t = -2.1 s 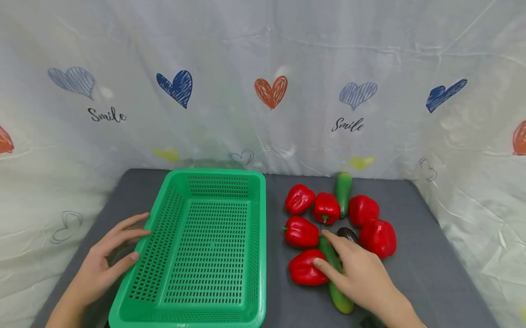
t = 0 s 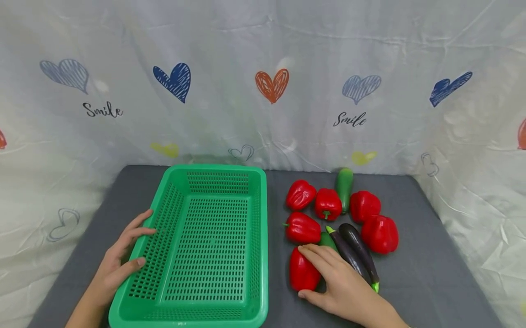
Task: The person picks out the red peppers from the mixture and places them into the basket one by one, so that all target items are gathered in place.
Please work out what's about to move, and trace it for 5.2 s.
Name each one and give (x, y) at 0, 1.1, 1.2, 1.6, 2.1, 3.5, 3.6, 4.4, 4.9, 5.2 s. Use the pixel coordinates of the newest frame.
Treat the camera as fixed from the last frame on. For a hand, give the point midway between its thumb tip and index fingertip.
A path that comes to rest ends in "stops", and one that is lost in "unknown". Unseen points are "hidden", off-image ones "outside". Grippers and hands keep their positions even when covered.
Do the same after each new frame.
red bell pepper: (306, 269) (305, 268) (304, 268) (304, 263) (303, 258) (286, 254) (284, 252) (267, 259) (254, 264) (247, 271)
right hand: (296, 272) (297, 270) (296, 270) (295, 267) (294, 259) (276, 255) (274, 255) (258, 262) (243, 269) (236, 276)

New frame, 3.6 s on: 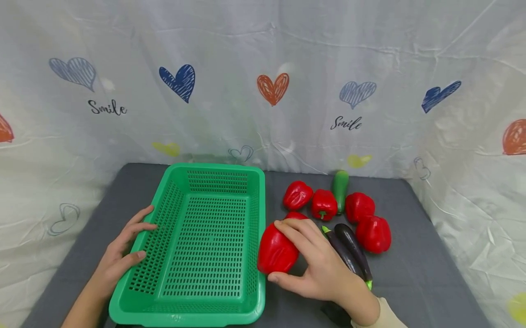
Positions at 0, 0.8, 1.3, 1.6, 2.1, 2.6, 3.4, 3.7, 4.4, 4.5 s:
red bell pepper: (279, 249) (262, 255) (249, 260) (243, 267) (237, 274) (235, 278) (234, 283) stops
right hand: (269, 251) (254, 258) (239, 265) (232, 271) (225, 278) stops

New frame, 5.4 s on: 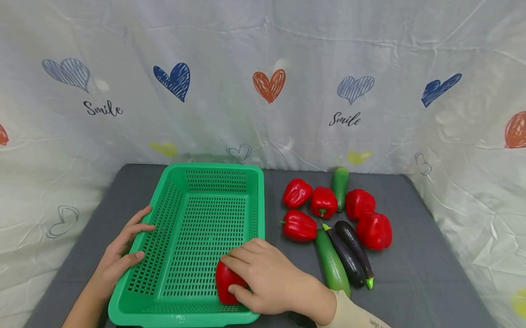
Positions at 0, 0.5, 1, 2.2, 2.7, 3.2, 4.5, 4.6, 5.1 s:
right hand: (223, 274) (222, 274) (222, 274) (258, 231) (271, 222) (278, 220) (287, 228) stops

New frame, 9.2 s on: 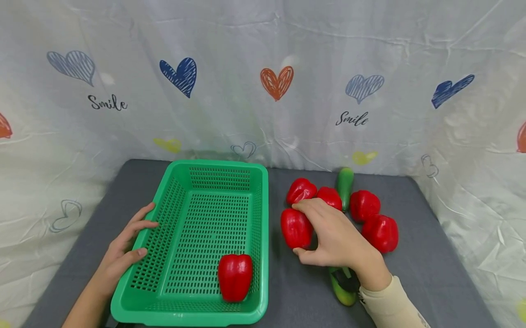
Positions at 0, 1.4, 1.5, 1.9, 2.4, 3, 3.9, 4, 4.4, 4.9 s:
red bell pepper: (297, 229) (292, 225) (290, 225) (280, 225) (253, 233) (234, 238) (207, 256) (205, 257) (197, 265) (194, 270)
right hand: (292, 232) (287, 227) (284, 227) (273, 227) (247, 236) (227, 242) (200, 258) (198, 262) (192, 273) (186, 278)

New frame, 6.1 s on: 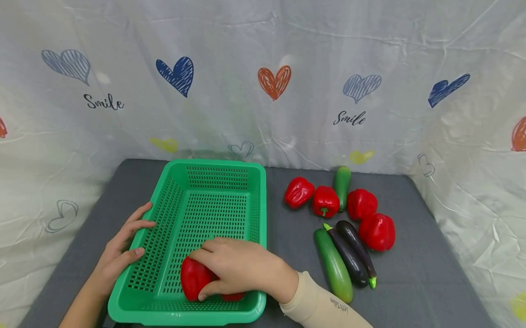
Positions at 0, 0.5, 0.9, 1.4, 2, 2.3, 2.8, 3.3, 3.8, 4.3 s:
right hand: (191, 281) (192, 280) (193, 277) (194, 276) (193, 274) (192, 272) (191, 272) (193, 270) (200, 263) (207, 254)

